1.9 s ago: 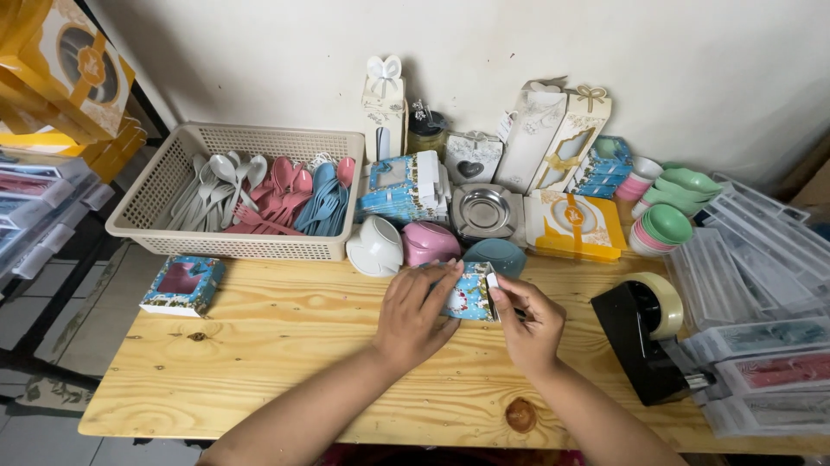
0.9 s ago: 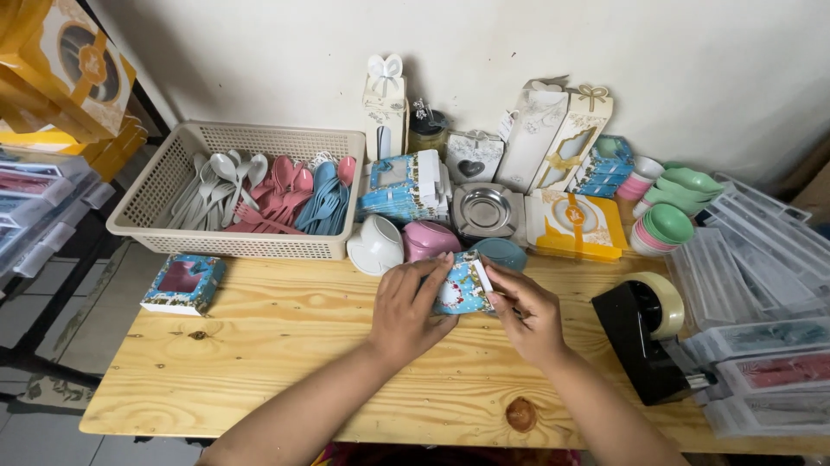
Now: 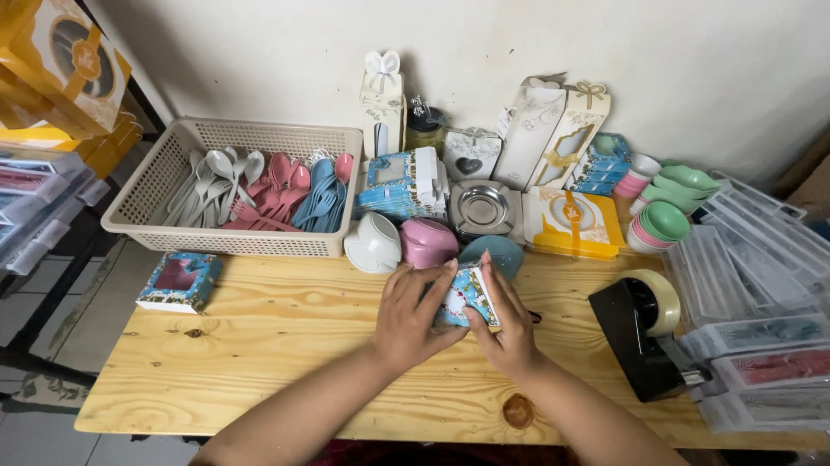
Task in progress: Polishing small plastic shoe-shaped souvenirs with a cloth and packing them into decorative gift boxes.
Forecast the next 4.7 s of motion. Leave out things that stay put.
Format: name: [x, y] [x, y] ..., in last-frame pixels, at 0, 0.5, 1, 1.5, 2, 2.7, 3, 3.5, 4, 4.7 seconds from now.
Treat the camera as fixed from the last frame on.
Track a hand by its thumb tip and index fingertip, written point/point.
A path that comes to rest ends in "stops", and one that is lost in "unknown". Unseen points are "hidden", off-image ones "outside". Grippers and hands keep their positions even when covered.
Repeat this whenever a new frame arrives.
blue patterned window gift box: [466, 296] [465, 293] [487, 267] [454, 266] [341, 245] [314, 261] stops
small black thread snips: [534, 317] [534, 317] [534, 317] [534, 317] [534, 317] [496, 305] [498, 307] [502, 309] [492, 313] [494, 313]
left hand: [468, 319]/[457, 265] [463, 314]/[455, 267] [448, 303]/[449, 253] [432, 272]/[438, 254] [321, 260]/[323, 231] [296, 285]/[290, 255] [303, 282]/[287, 260] [361, 321]/[347, 326] [424, 254]/[443, 229] [418, 246]/[443, 229]
right hand: [468, 307]/[484, 265] [469, 311]/[476, 272] [479, 306]/[491, 296] [456, 319]/[430, 307] [486, 284]/[487, 253] [493, 308]/[502, 300] [500, 325]/[504, 304] [502, 324]/[513, 320] [498, 312]/[494, 315] [497, 318]/[492, 318]

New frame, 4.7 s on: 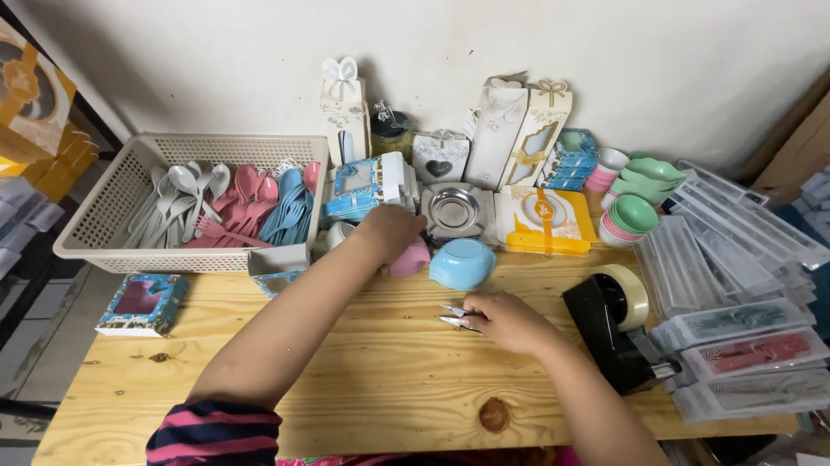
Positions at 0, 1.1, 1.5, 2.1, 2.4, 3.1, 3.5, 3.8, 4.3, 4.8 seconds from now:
small black thread snips: [462, 317] [459, 298] [443, 313] [420, 302] [385, 318] [363, 342] [366, 334] [371, 325] [368, 324] [374, 327]
pink leaf-shaped plastic dish: hidden [416, 305] [422, 329] [416, 309] stops
left hand: [388, 252]/[412, 233] [428, 302]/[429, 276] [437, 331]/[448, 314] [427, 303]/[430, 285] [427, 308]/[432, 289] [422, 307]/[429, 292] [419, 313]/[428, 296] stops
right hand: [468, 321]/[465, 321] [445, 305]/[450, 280] [438, 321]/[429, 290] [450, 299]/[440, 275] [436, 314]/[427, 289] [419, 342]/[406, 321] [423, 336]/[410, 317] [428, 330]/[417, 311] [437, 317]/[424, 293] [443, 319]/[431, 297]

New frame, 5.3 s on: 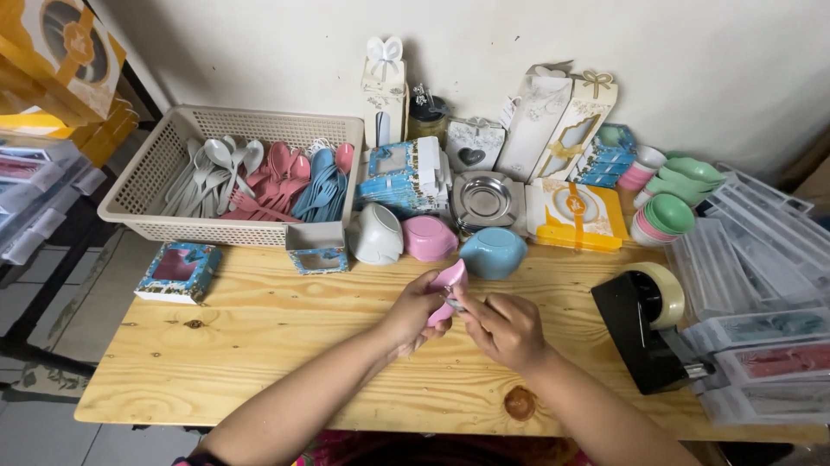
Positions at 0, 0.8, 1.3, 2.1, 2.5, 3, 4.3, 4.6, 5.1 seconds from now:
small black thread snips: [456, 306] [450, 314] [454, 307] [448, 316] [477, 283] [484, 284] [512, 291] [497, 302] [488, 317]
pink leaf-shaped plastic dish: [446, 293] [449, 294] [446, 296] [451, 293] [452, 299] [454, 301] [474, 275] [455, 286] [464, 307]
left hand: [449, 297]/[457, 278] [452, 298]/[459, 285] [452, 297]/[456, 285] [451, 299]/[462, 284] [459, 299]/[465, 283] [467, 300]/[472, 287] [454, 290]/[458, 253] [475, 309]/[465, 269] [473, 340]/[471, 273]
right hand: [469, 314]/[456, 295] [463, 325]/[454, 305] [467, 318]/[455, 296] [460, 328]/[448, 306] [487, 296]/[475, 272] [496, 294]/[482, 270] [500, 279]/[493, 287] [483, 299]/[487, 315] [470, 315]/[486, 330]

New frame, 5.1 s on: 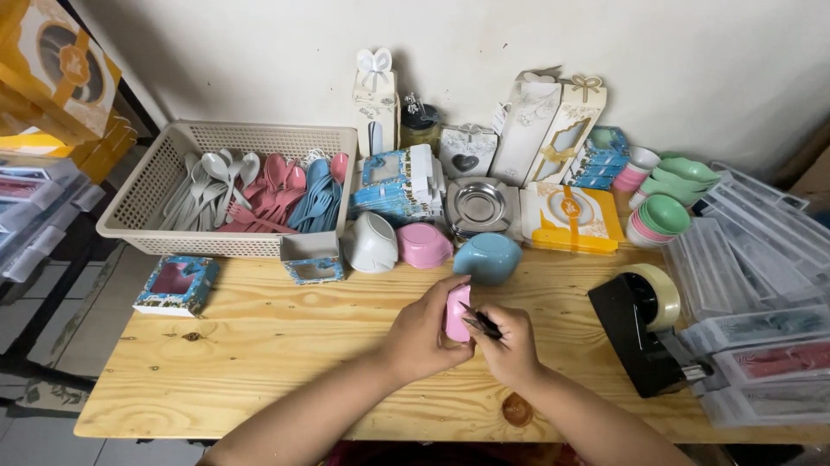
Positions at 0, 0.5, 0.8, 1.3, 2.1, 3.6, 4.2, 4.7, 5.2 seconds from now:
small black thread snips: [482, 322] [495, 312] [476, 332] [494, 314] [483, 318] [496, 291] [477, 301] stops
left hand: [467, 346]/[465, 279] [462, 334]/[464, 282] [466, 336]/[461, 285] [460, 337]/[465, 291] [457, 336]/[458, 281] [463, 347]/[474, 296] [458, 332]/[472, 295] [456, 326]/[472, 282] [456, 329]/[467, 288]
right hand: [464, 320]/[481, 336] [472, 307]/[468, 303] [455, 322]/[466, 338] [469, 307]/[470, 323] [463, 311]/[469, 325] [493, 297]/[486, 277] [476, 306]/[469, 278] [480, 304]/[466, 278] [473, 309]/[467, 278]

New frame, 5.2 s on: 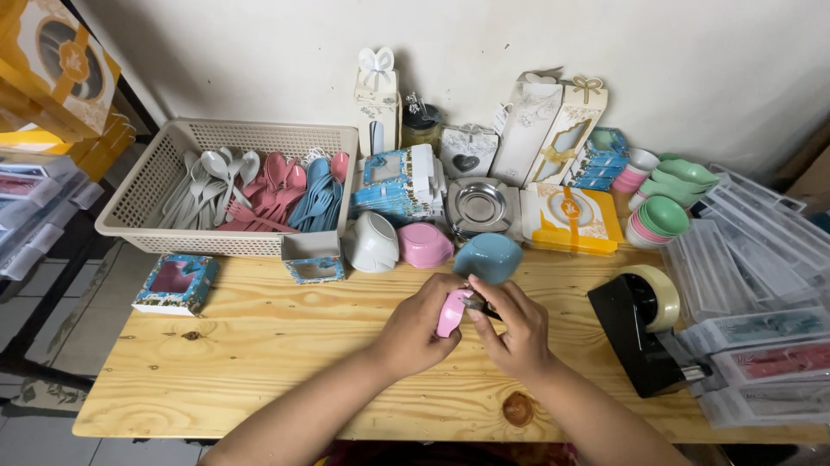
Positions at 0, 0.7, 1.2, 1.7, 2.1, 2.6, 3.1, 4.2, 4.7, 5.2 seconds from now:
small black thread snips: [476, 303] [486, 301] [486, 304] [483, 305] [496, 292] [491, 312] [488, 319] [489, 319] [510, 309] [523, 298]
pink leaf-shaped plastic dish: [451, 312] [455, 313] [456, 315] [452, 316] [453, 324] [447, 334] [440, 337] stops
left hand: [456, 329]/[467, 287] [454, 325]/[467, 289] [455, 327]/[468, 293] [462, 334]/[473, 301] [464, 312]/[478, 297] [469, 326]/[482, 312] [468, 335]/[477, 330] stops
right hand: [473, 308]/[468, 277] [481, 298]/[470, 280] [481, 302]/[468, 287] [479, 306]/[467, 284] [492, 292]/[476, 273] [485, 320]/[471, 285] [491, 318]/[469, 302] [491, 316]/[469, 312] [480, 343]/[477, 288] [505, 289]/[496, 310]

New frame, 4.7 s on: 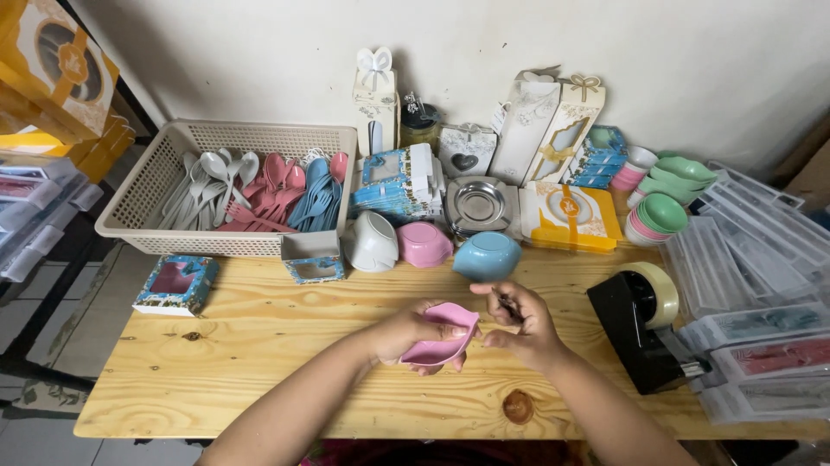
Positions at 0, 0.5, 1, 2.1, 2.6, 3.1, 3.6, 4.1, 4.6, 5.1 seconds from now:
small black thread snips: [510, 307] [523, 296] [504, 303] [452, 326] [438, 333] [454, 313] [429, 341] [463, 331] [488, 319] [496, 293]
pink leaf-shaped plastic dish: [438, 334] [442, 336] [454, 324] [434, 308] [434, 300] [431, 299] [430, 293] [428, 290] [445, 312] [453, 331]
left hand: [465, 332]/[473, 328] [467, 335]/[477, 331] [466, 322]/[477, 300] [444, 309]/[454, 294] [439, 303]/[445, 288] [444, 294]/[441, 287] [442, 290]/[436, 287] [426, 282]/[414, 253] [466, 318]/[464, 264] [463, 313]/[465, 321]
right hand: [480, 341]/[477, 287] [505, 287]/[497, 308] [480, 295]/[477, 306] [461, 334]/[449, 304] [453, 340]/[440, 317] [461, 328]/[452, 301] [446, 353]/[428, 327] [441, 336]/[445, 303] [473, 312]/[464, 323] [493, 309]/[477, 262]

